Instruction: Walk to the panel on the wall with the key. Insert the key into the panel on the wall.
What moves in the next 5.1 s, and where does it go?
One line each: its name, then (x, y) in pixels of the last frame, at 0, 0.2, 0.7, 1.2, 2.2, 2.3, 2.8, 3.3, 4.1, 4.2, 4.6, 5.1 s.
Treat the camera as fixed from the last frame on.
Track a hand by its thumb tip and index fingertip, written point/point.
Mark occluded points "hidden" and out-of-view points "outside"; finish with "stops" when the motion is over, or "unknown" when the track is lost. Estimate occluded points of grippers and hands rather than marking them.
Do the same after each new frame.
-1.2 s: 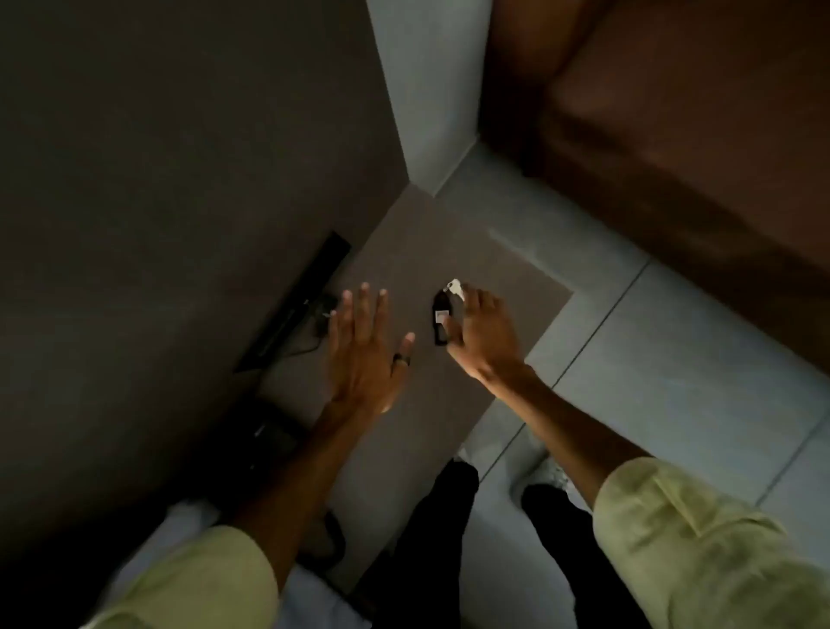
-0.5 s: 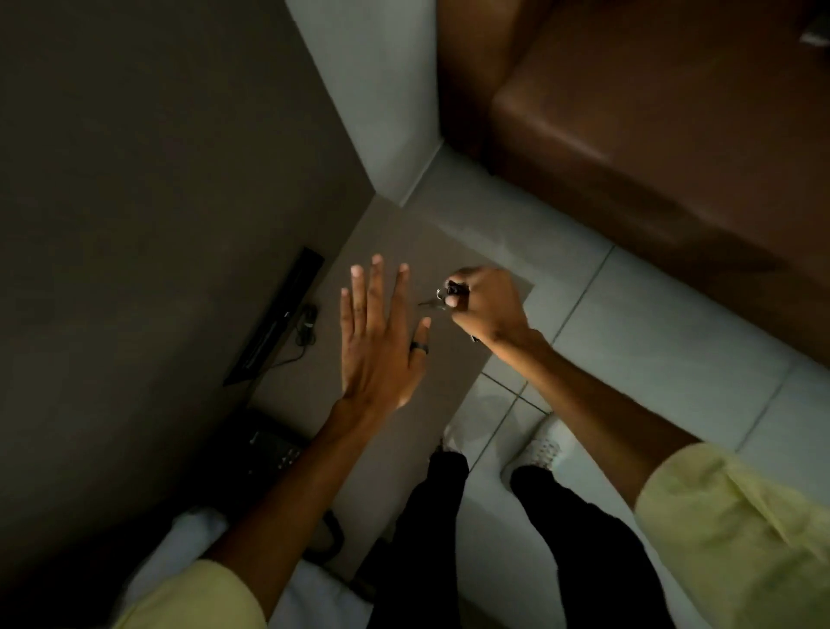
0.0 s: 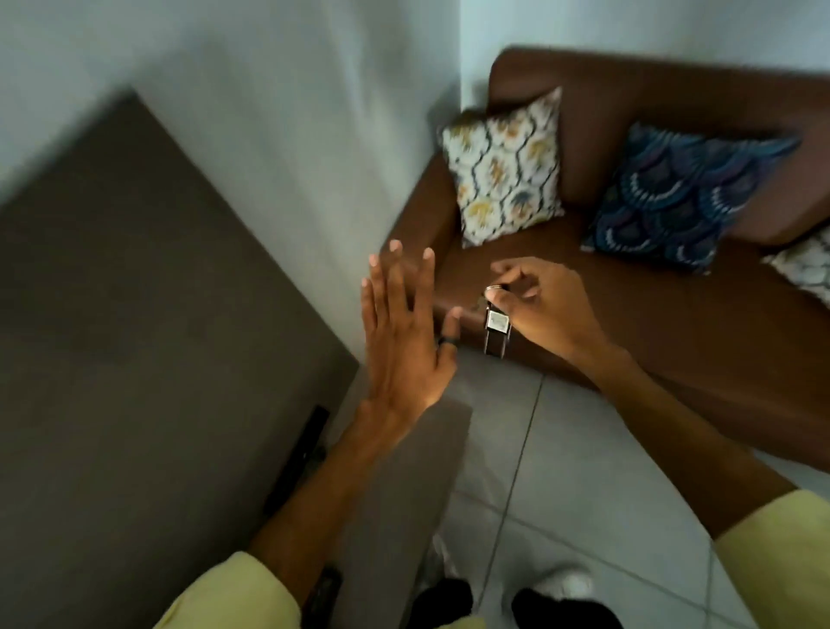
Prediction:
silver key with black tag: (497, 320) (674, 198) outside hidden hidden hidden hidden outside outside outside outside outside
left hand: (453, 301)/(422, 247) (595, 198)/(571, 93) unknown
right hand: (491, 291)/(495, 287) (657, 151)/(686, 154) unknown

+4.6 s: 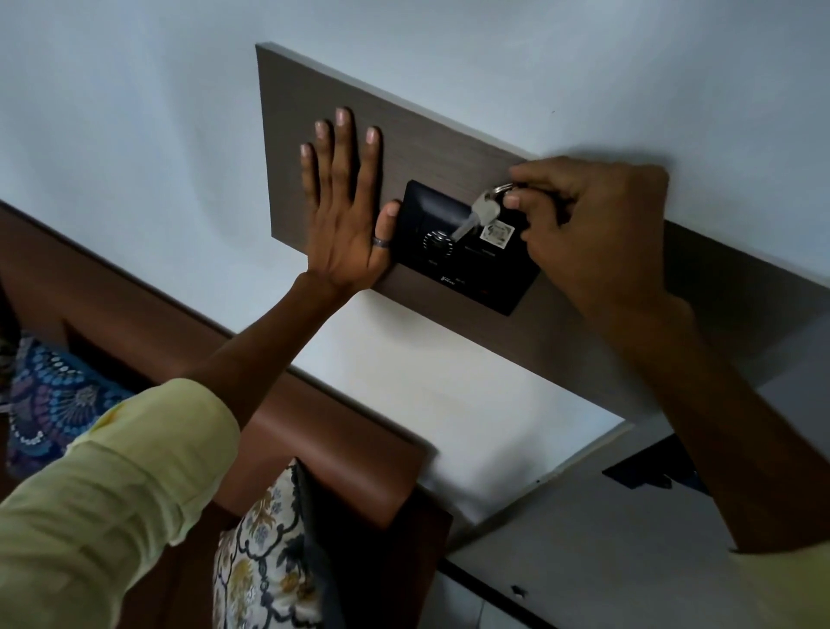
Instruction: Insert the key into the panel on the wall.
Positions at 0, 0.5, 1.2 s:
silver key with black tag: (495, 231) (491, 229) (480, 248)
left hand: (390, 193)/(361, 132) (386, 194)/(357, 132) (390, 210)/(360, 143)
right hand: (524, 182)/(514, 172) (514, 178)/(510, 169) (512, 204)/(513, 204)

